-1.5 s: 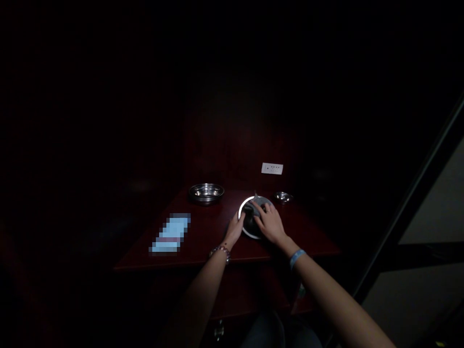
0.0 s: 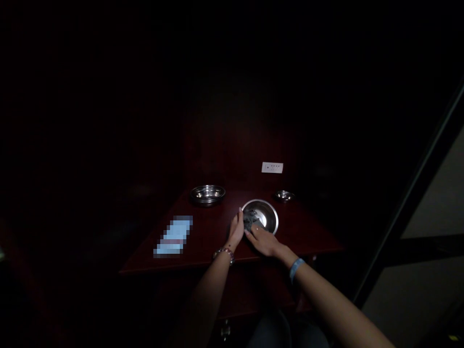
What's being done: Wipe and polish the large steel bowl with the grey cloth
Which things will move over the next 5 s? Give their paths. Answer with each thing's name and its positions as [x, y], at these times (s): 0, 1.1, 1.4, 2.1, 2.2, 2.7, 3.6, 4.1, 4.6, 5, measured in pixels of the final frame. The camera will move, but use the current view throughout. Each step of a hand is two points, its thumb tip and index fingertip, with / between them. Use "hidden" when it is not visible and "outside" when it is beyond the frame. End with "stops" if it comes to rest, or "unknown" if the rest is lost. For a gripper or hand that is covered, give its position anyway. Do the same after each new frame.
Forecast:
grey cloth: [252, 221] [265, 224] [260, 223] [281, 218] [279, 217] [277, 212] [265, 215] [253, 210] [251, 216] [257, 229]
right hand: [245, 232]/[244, 225] [267, 238]/[262, 234] [265, 234]/[260, 232] [276, 216]/[272, 213] [274, 218]/[271, 214] [274, 222]/[274, 210] [273, 212]/[264, 206] [254, 208]/[252, 204] [241, 231]/[239, 213] [251, 247]/[249, 228]

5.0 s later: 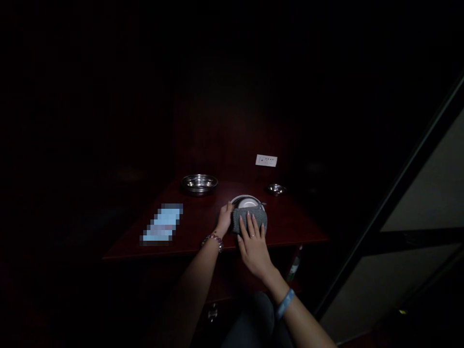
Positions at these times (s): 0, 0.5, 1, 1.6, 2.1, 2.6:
grey cloth: [248, 219] [254, 215] [252, 205] [248, 210] [245, 210] [249, 216]
right hand: [241, 237]/[240, 219] [248, 218]/[254, 207] [254, 200]/[253, 196] [233, 206]/[237, 201] [233, 216]/[234, 203] [243, 231]/[242, 212]

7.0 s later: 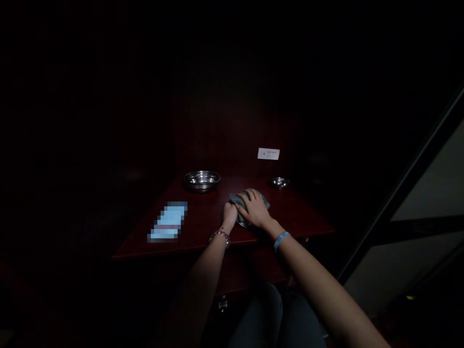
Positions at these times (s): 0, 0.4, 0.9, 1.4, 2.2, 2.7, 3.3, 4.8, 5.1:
grey cloth: [246, 203] [245, 197] [252, 197] [255, 206] [246, 202] [253, 196] [260, 211] [261, 197] [258, 199]
right hand: [237, 207]/[237, 196] [240, 194]/[243, 193] [254, 196]/[253, 193] [253, 209]/[261, 198] [238, 200]/[238, 196] [254, 196]/[252, 192] [257, 214]/[265, 200] [261, 198]/[257, 196] [257, 201]/[257, 193]

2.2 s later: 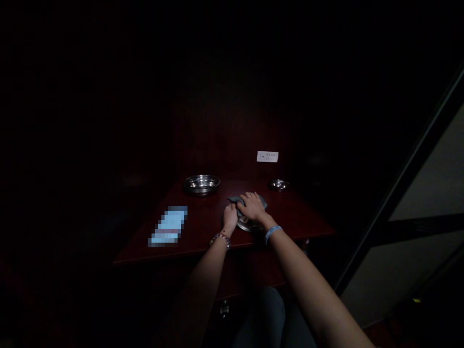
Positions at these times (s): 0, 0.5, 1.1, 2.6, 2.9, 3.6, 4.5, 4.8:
large steel bowl: [249, 216] [252, 215] [250, 215] [252, 215] [250, 215] [249, 213] [243, 203] [245, 202]
grey cloth: [246, 204] [253, 198] [261, 213] [261, 199] [258, 201] [256, 196] [246, 209] [251, 207]
left hand: [234, 205]/[240, 209] [235, 204]/[241, 211] [234, 203]/[239, 212] [235, 204]/[241, 212] [234, 203]/[241, 211] [234, 203]/[238, 212] [223, 197]/[230, 204] [228, 197]/[234, 203]
right hand: [238, 203]/[238, 198] [254, 198]/[252, 194] [257, 216]/[265, 202] [261, 200]/[257, 198] [257, 203]/[257, 195] [255, 199]/[255, 192] [245, 223]/[234, 207] [253, 218]/[240, 202]

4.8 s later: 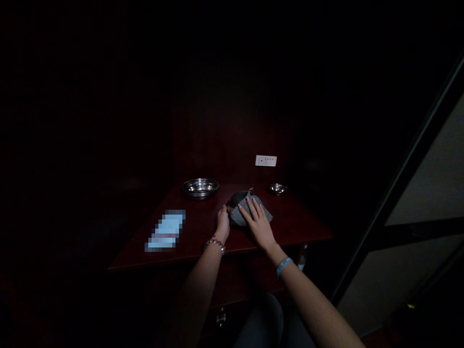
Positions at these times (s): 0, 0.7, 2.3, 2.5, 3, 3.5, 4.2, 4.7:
large steel bowl: [243, 206] [252, 199] [246, 207] [247, 206] [247, 205] [251, 205] [257, 202] [256, 203]
grey cloth: [249, 211] [273, 199] [261, 210] [260, 212] stops
left hand: [226, 201]/[232, 207] [236, 202]/[238, 209] [234, 204]/[238, 206] [235, 204]/[237, 204] [236, 203]/[237, 202] [238, 203]/[241, 201] [251, 215]/[252, 209] unknown
right hand: [251, 222]/[238, 206] [266, 203]/[267, 197] [261, 209]/[263, 204] [259, 211]/[263, 206] [256, 211]/[256, 208] [256, 210]/[254, 210] [262, 208]/[259, 207] [263, 208]/[262, 206]

